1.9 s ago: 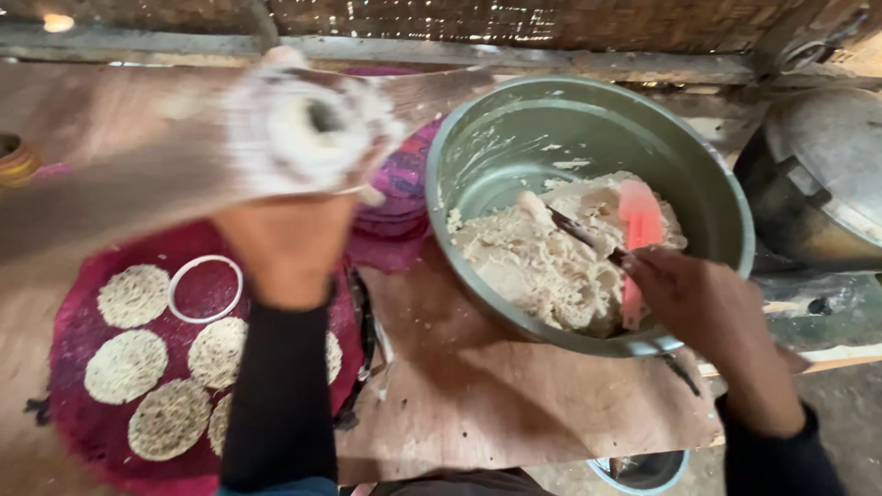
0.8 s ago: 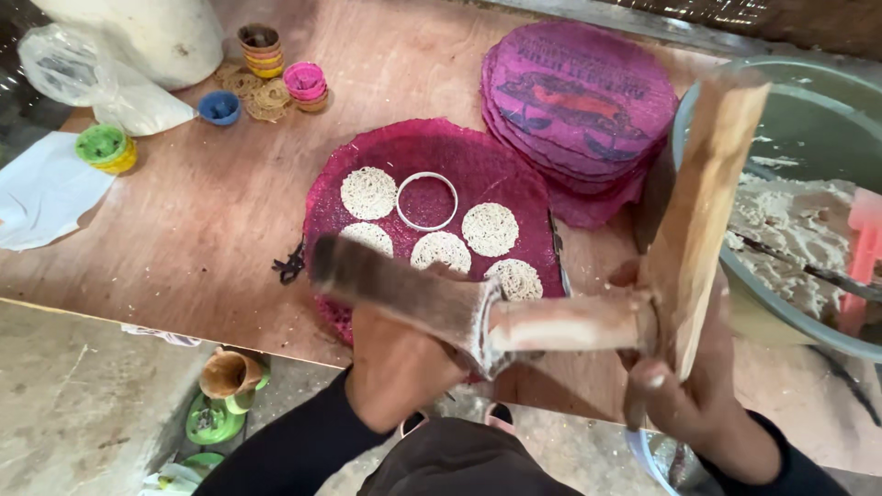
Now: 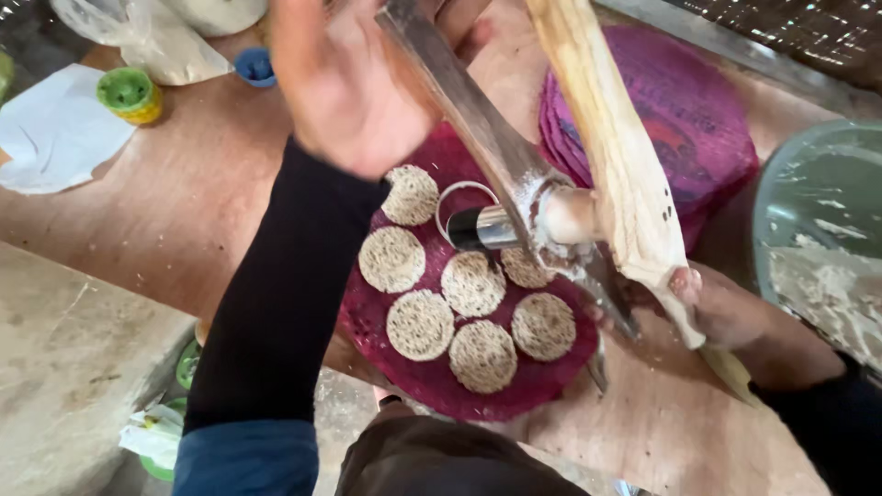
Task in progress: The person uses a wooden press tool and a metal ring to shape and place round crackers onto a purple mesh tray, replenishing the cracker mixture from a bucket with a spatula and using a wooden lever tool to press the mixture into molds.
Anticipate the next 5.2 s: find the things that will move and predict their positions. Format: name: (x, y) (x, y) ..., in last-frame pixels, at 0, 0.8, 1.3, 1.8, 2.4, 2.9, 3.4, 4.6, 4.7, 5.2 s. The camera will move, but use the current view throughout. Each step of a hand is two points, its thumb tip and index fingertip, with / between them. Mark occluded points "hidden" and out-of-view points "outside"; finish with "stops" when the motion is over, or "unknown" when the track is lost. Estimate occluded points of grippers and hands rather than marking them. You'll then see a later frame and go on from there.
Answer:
dark wooden press handle with metal cylinder: (531, 220) (462, 147) (486, 160) (442, 150) (455, 140) (466, 129) (277, 123) (334, 147) (389, 52) outside
light wooden press plunger: (631, 214) (519, 144) (534, 142) (488, 136) (512, 138) (530, 134) (388, 109) (497, 166) (552, 170) outside
white ring mold: (469, 214) (469, 214) (469, 214) (469, 214) (469, 214) (469, 214) (466, 201) hidden hidden (534, 191)
left hand: (394, 129)/(502, 51) outside/(382, 15) (378, 20)/(384, 49) (325, 5)/(347, 26) (357, 4)/(384, 25) (518, 155)/(511, 116) (418, 143)/(392, 109) (520, 194)/(513, 135) (568, 223)/(576, 155) outside
right hand: (664, 287)/(631, 292) (569, 173)/(553, 232) (578, 166)/(593, 221) (534, 165)/(567, 215) (555, 171)/(584, 205) (599, 153)/(555, 191) (455, 218)/(478, 175) (616, 192)/(609, 169) (706, 155)/(667, 196) outside

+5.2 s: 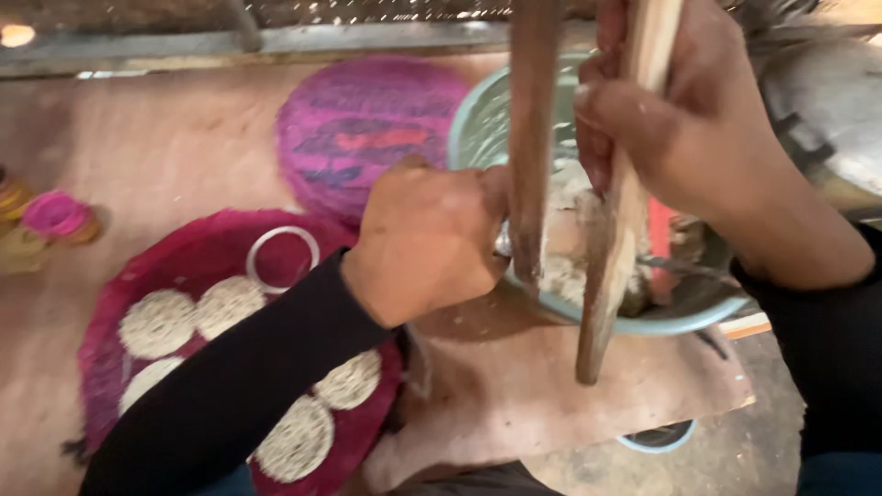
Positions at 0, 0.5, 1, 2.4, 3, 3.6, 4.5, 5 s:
dark wooden press handle with metal cylinder: (528, 193) (615, 210) (613, 190) (538, 193) (630, 184) (607, 210) (508, 126) (157, 301)
light wooden press plunger: (616, 220) outside (786, 82) (471, 88) (535, 122) (509, 111) (426, 97) (466, 350)
long dark dough spatula: (682, 267) (682, 267) hidden (643, 295) (687, 237) (681, 230) (612, 244) (658, 251)
left hand: (493, 241)/(500, 205) (631, 266)/(617, 238) (703, 220)/(686, 149) (548, 150)/(531, 137) (626, 162)/(611, 135) (595, 158)/(580, 159) (529, 103)/(480, 87) (306, 265)/(305, 187)
right hand: (594, 97)/(605, 65) outside outside/(857, 36) (648, 282)/(636, 276) (698, 228)/(692, 209) (700, 235)/(696, 207) (649, 276)/(633, 260) (522, 304)/(490, 268)

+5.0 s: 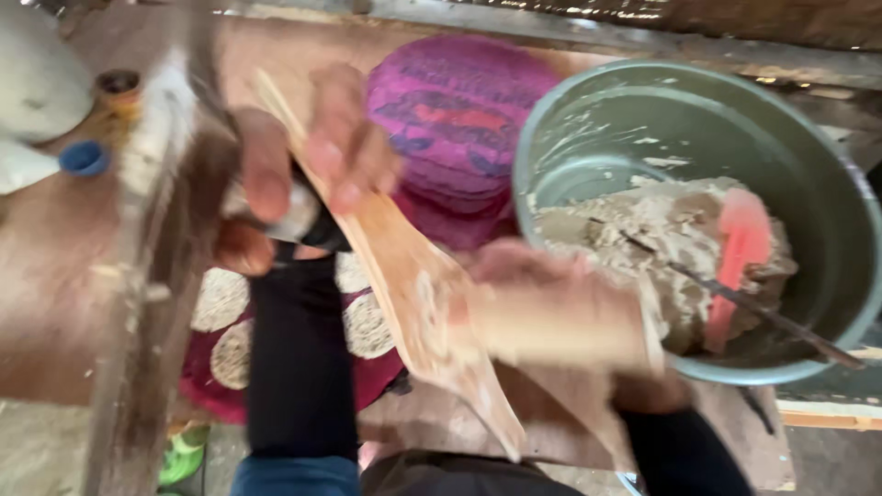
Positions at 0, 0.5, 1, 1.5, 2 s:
dark wooden press handle with metal cylinder: (186, 193) (199, 237) (278, 352) (313, 225) (429, 108)
light wooden press plunger: (462, 324) (507, 259) (368, 325) (412, 226) (395, 115)
left hand: (318, 196)/(334, 126) (258, 240)/(233, 208) (306, 376)/(299, 331) (219, 311)/(101, 288) (269, 453)/(275, 446)
right hand: (535, 300)/(515, 260) (551, 245)/(465, 235) (347, 410)/(394, 263) (431, 339)/(413, 301) (413, 150)/(455, 108)

